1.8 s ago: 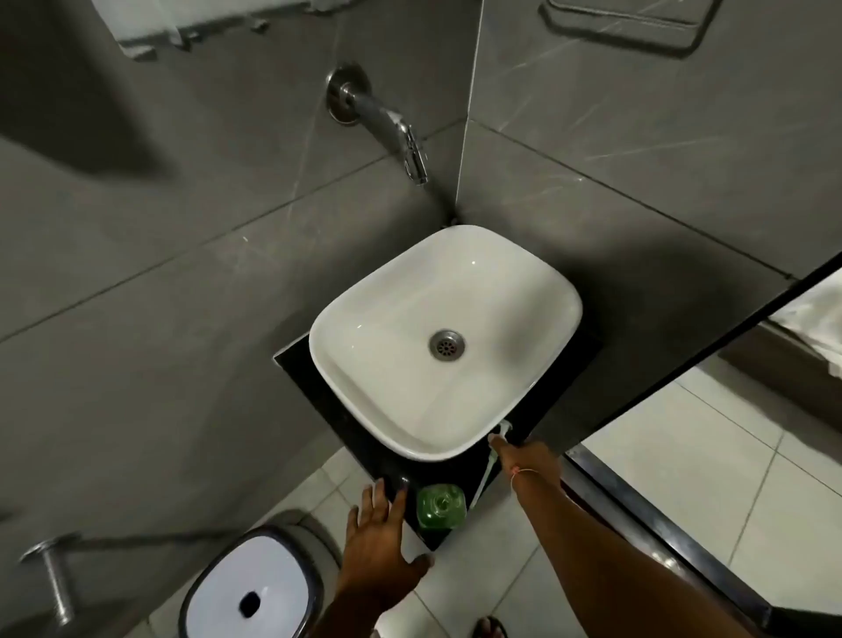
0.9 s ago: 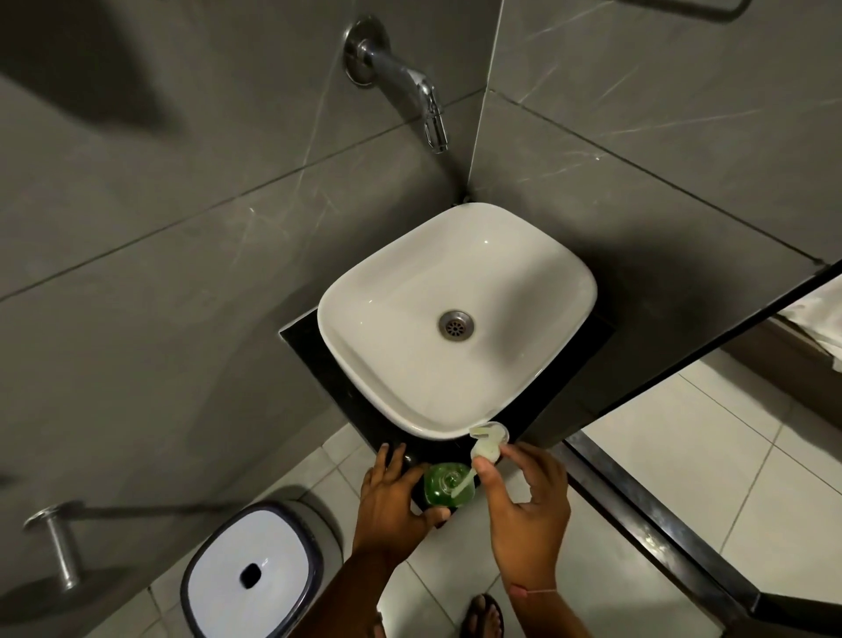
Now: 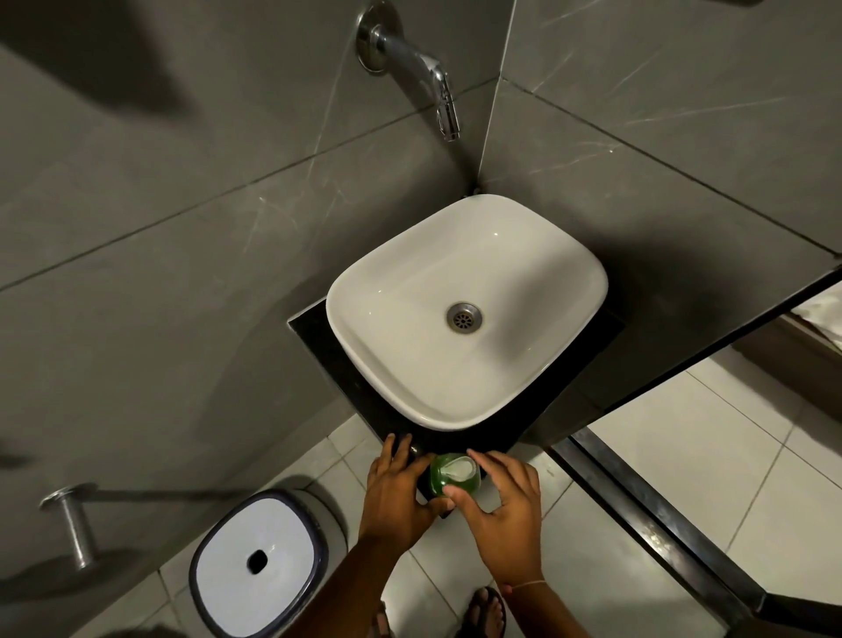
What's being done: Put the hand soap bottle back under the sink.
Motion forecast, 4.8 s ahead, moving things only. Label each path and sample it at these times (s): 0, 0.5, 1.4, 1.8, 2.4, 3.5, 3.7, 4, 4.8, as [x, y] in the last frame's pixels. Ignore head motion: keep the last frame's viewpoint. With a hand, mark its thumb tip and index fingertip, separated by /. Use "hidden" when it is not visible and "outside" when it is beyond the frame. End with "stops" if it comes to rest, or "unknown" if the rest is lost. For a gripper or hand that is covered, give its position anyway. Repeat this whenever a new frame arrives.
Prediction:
right hand: [447, 487]/[466, 451] [466, 482]/[454, 450] [466, 493]/[449, 446] [451, 487]/[458, 458] [444, 481]/[459, 456] [439, 481]/[464, 469] [430, 486]/[461, 457] [449, 481]/[447, 446] [454, 481]/[456, 447]

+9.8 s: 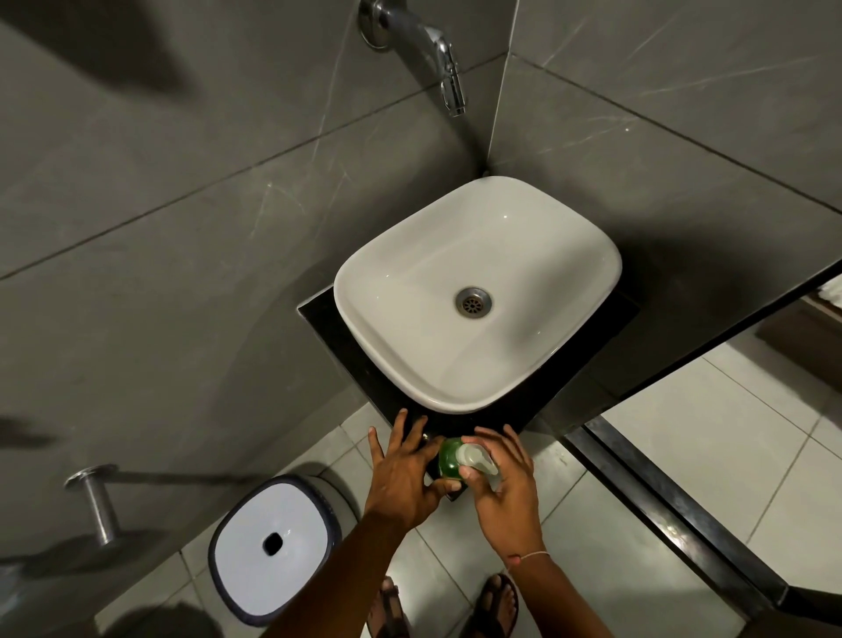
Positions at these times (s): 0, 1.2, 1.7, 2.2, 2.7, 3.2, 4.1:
right hand: [466, 462]/[465, 434] [454, 466]/[449, 434] [458, 466]/[472, 440] [445, 465]/[475, 442] [456, 468]/[473, 440] [456, 465]/[469, 439] [472, 472]/[464, 437]

